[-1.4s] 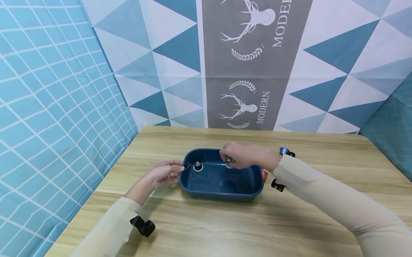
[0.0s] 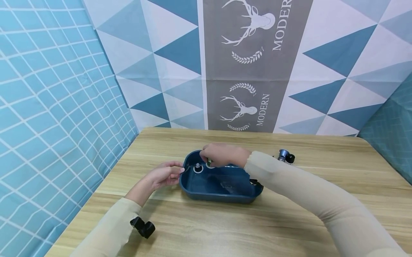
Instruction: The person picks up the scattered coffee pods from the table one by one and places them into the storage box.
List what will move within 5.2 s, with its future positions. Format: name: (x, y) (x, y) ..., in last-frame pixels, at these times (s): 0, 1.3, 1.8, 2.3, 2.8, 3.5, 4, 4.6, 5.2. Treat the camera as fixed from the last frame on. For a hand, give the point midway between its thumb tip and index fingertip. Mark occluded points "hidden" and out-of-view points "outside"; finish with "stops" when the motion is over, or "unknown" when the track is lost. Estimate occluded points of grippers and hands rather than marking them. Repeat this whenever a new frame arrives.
right hand: (204, 165) (201, 170) (199, 169) (201, 169) (201, 169) (210, 167) (216, 167) (224, 170) (237, 169)

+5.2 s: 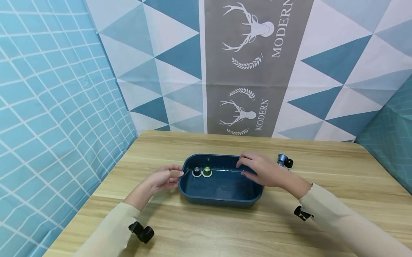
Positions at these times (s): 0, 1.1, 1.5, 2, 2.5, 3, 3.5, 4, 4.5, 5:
red coffee pod: (264, 183) (264, 183) (264, 183) (264, 182) (264, 182) (267, 186) (268, 186) (270, 183) (270, 180) (270, 177)
right hand: (236, 172) (261, 174) (261, 182) (261, 186) (260, 187) (261, 191) (262, 192) (264, 188) (264, 185) (264, 182)

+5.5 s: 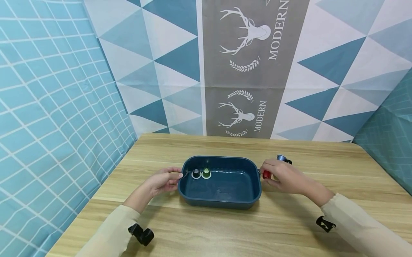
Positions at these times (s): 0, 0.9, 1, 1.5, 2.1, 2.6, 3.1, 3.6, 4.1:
red coffee pod: (267, 174) (264, 170) (264, 169) (260, 167) (254, 165) (250, 164) (246, 163) (238, 160) (231, 159)
right hand: (261, 179) (258, 174) (258, 173) (254, 172) (248, 170) (243, 169) (239, 168) (231, 166) (224, 165)

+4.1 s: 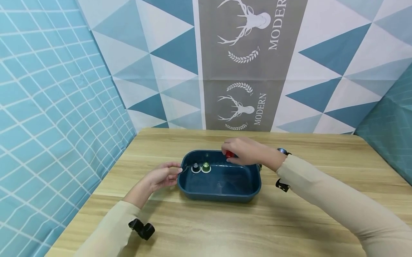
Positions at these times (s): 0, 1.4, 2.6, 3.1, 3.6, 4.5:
red coffee pod: (230, 154) (216, 158) hidden hidden hidden (216, 167)
right hand: (223, 160) (210, 164) (210, 168) (208, 169) (209, 167) (219, 165)

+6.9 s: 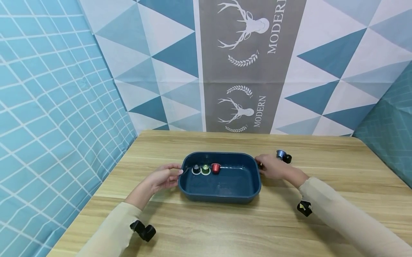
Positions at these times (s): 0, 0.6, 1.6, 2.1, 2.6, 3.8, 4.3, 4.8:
black coffee pod with silver lid: (260, 166) (262, 167) (262, 163) (261, 160) (258, 155) (248, 155) (244, 156) (236, 156)
right hand: (255, 170) (258, 170) (257, 164) (256, 160) (253, 157) (243, 158) (238, 159) (231, 160)

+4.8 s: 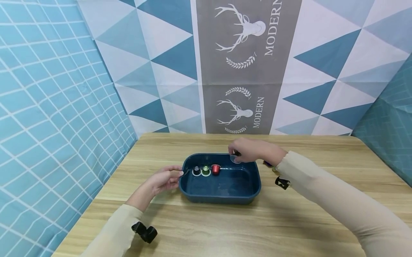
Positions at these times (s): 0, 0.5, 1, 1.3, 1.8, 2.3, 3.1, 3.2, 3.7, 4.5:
black coffee pod with silver lid: (236, 157) (223, 157) (220, 162) (221, 166) (222, 170) stops
right hand: (230, 160) (218, 160) (217, 164) (219, 166) (219, 170) (218, 171) (219, 174) (220, 176) (227, 178) (234, 176)

